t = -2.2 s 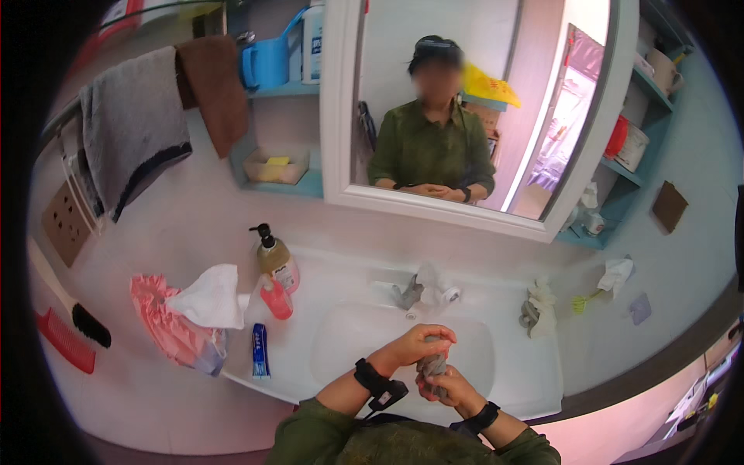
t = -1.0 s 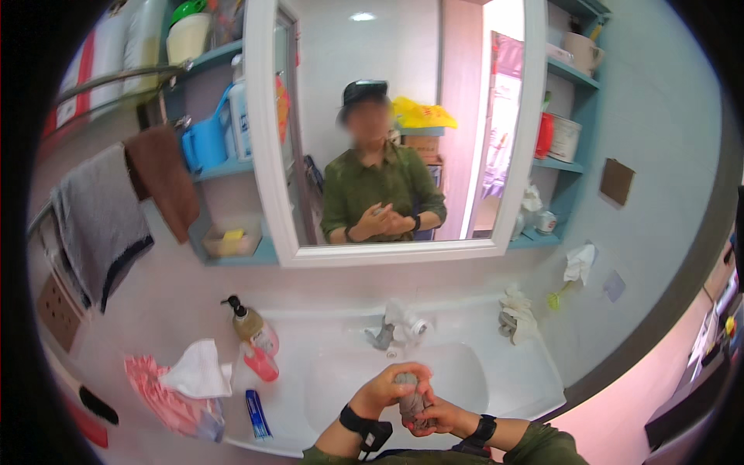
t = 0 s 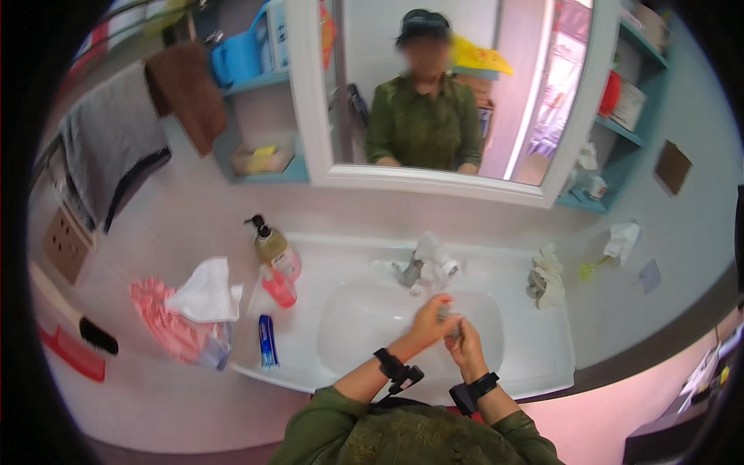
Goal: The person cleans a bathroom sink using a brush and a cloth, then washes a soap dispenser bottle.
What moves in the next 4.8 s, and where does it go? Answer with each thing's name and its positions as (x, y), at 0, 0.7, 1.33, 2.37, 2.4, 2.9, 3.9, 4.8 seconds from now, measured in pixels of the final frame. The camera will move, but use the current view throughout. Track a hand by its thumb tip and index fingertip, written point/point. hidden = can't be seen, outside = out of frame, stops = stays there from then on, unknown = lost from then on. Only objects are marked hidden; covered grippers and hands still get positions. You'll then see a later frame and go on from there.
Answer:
grey cleaning cloth: (449, 322) (444, 328) hidden hidden hidden (431, 339) (476, 340) (498, 397)
left hand: (456, 315)/(451, 304) (433, 318)/(438, 319) (409, 321)/(411, 333) (431, 349)/(423, 362) (433, 350)/(424, 364) (415, 337)/(420, 327) (454, 358)/(452, 334) (491, 373)/(491, 369)
right hand: (466, 319)/(454, 322) (455, 313)/(461, 308) (388, 357)/(396, 354) (389, 388)/(395, 386) (390, 390)/(396, 388) (443, 351)/(446, 337) (481, 341)/(479, 334) (516, 395)/(510, 402)

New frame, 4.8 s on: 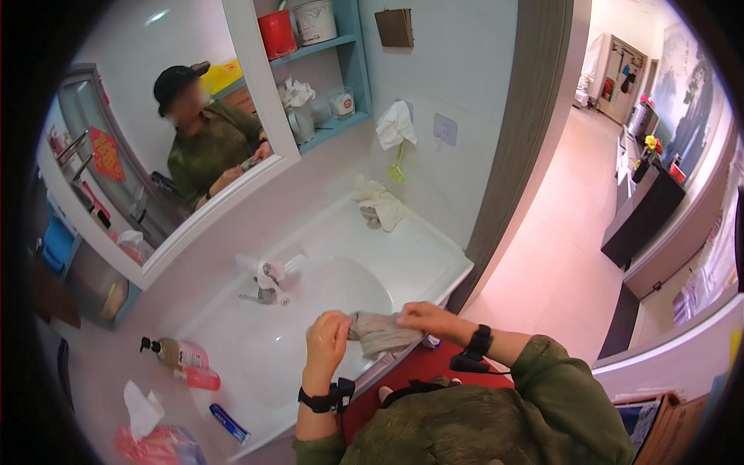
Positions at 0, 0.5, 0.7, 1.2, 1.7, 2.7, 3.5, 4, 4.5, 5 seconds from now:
grey cleaning cloth: (381, 332) (428, 302) (423, 282) (424, 301) (409, 303) (413, 280) (379, 255) (351, 253) (414, 272) (401, 307)
left hand: (349, 320)/(347, 316) (429, 269)/(430, 289) (425, 257)/(435, 252) (395, 288)/(398, 289) (367, 285)/(374, 285) (442, 285)/(433, 271) (395, 267)/(395, 255) (373, 257)/(368, 244) (446, 287)/(444, 278) (417, 326)/(417, 315)
right hand: (399, 319)/(405, 327) (447, 306)/(440, 283) (440, 312)/(426, 306) (426, 288)/(421, 290) (436, 278)/(435, 279) (451, 287)/(449, 274) (400, 262)/(396, 251) (380, 258)/(372, 245) (451, 285)/(451, 283) (426, 322)/(420, 318)

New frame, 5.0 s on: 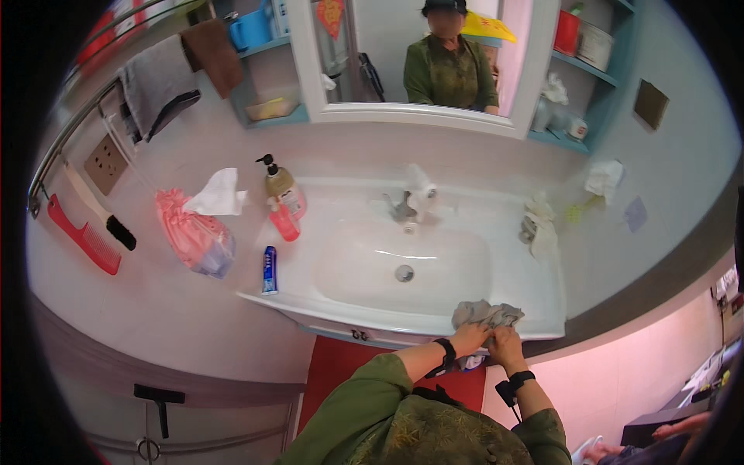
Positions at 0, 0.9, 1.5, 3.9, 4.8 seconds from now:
grey cleaning cloth: (486, 315) (367, 309) (369, 310) (297, 296) (360, 310)
left hand: (482, 340)/(491, 332) (360, 329)/(367, 320) (362, 329)/(370, 320) (220, 299)/(203, 276) (380, 325)/(382, 315)
right hand: (491, 343)/(491, 336) (380, 344)/(375, 326) (438, 408)/(437, 397) unknown

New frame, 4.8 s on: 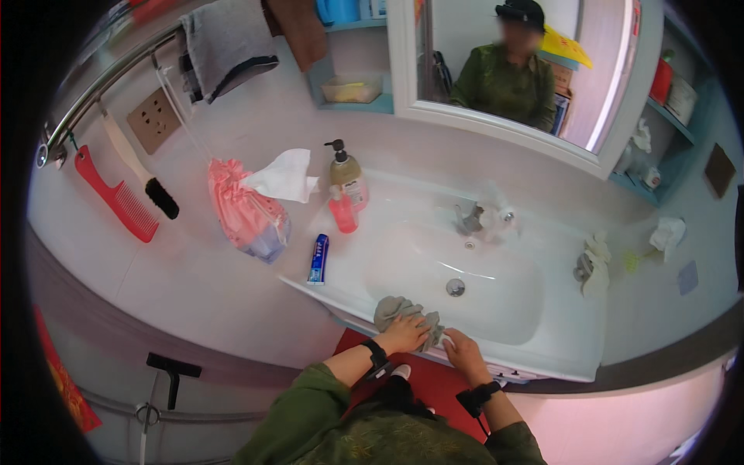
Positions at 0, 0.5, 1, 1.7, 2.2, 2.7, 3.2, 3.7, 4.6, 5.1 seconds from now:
grey cleaning cloth: (406, 317) (379, 314) (349, 299) (335, 255) (370, 250) (329, 240) (335, 245) (355, 250) (347, 235) (355, 223)
small pink bottle: (343, 213) (343, 213) (343, 213) (343, 213) (343, 213) (343, 213) (343, 213) (343, 213) (310, 218) (317, 228)
blue toothpaste tube: (319, 259) (319, 259) hidden hidden (324, 243) (317, 253) (328, 238) stops
left hand: (425, 337)/(428, 327) (355, 302)/(357, 299) (320, 287)/(315, 266) (301, 289)/(299, 281) (319, 293)/(316, 270) (296, 289)/(304, 276) (298, 296)/(303, 287) (340, 238)/(329, 221) (326, 222)/(316, 204) (331, 231)/(323, 213)
right hand: (446, 342)/(447, 332) (381, 332)/(378, 313) (342, 317)/(336, 304) (309, 269)/(308, 258) (377, 258)/(374, 248) (324, 256)/(319, 246) (327, 258)/(325, 254) (344, 268)/(339, 264) (338, 257)/(333, 253) (346, 242)/(343, 235)

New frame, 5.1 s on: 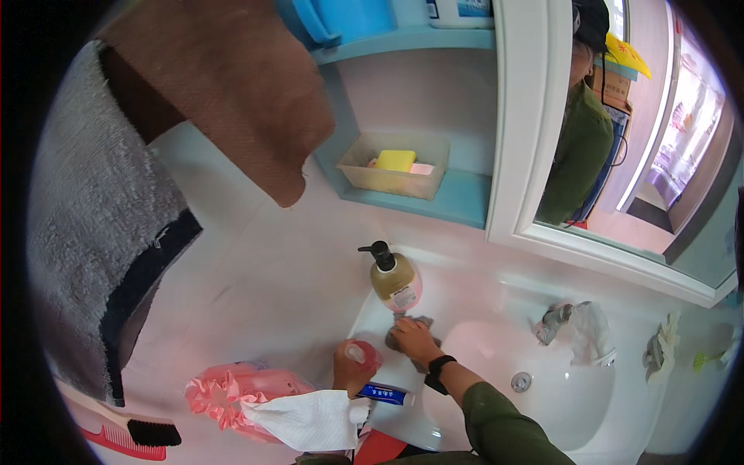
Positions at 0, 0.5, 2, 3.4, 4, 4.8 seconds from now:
grey cleaning cloth: (408, 335) (424, 338) (424, 338) (461, 317) (495, 309) (496, 316)
amber soap bottle with black pump: (395, 280) (395, 280) (358, 336) (366, 352) (370, 350) (375, 348)
small pink bottle: (362, 356) (356, 370) hidden hidden hidden hidden
left hand: (380, 361)/(367, 337) (373, 371)/(360, 347) (376, 348)/(349, 324) (378, 367)/(364, 350) stops
right hand: (396, 344)/(392, 335) (415, 320)/(421, 298) (375, 351)/(363, 314) (463, 325)/(458, 310) (504, 305)/(518, 291) (503, 310)/(514, 303)

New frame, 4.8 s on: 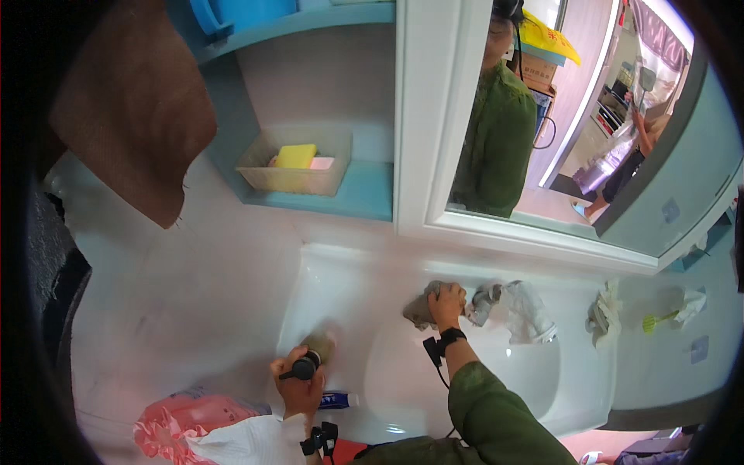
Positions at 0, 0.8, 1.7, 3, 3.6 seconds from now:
grey cleaning cloth: (427, 305) (398, 334) (370, 383) stops
amber soap bottle with black pump: (313, 355) (302, 351) (302, 328) (311, 275) (311, 275)
small pink bottle: hidden (285, 381) (285, 381) (285, 381) (299, 318)
left hand: (318, 371)/(303, 357) (306, 364)/(292, 350) (317, 353)/(283, 332) (304, 396)/(299, 395) (315, 345)/(296, 327)
right hand: (433, 296)/(443, 288) (402, 331)/(406, 324) (318, 347)/(316, 309) (321, 381)/(312, 354) (313, 330)/(310, 304)

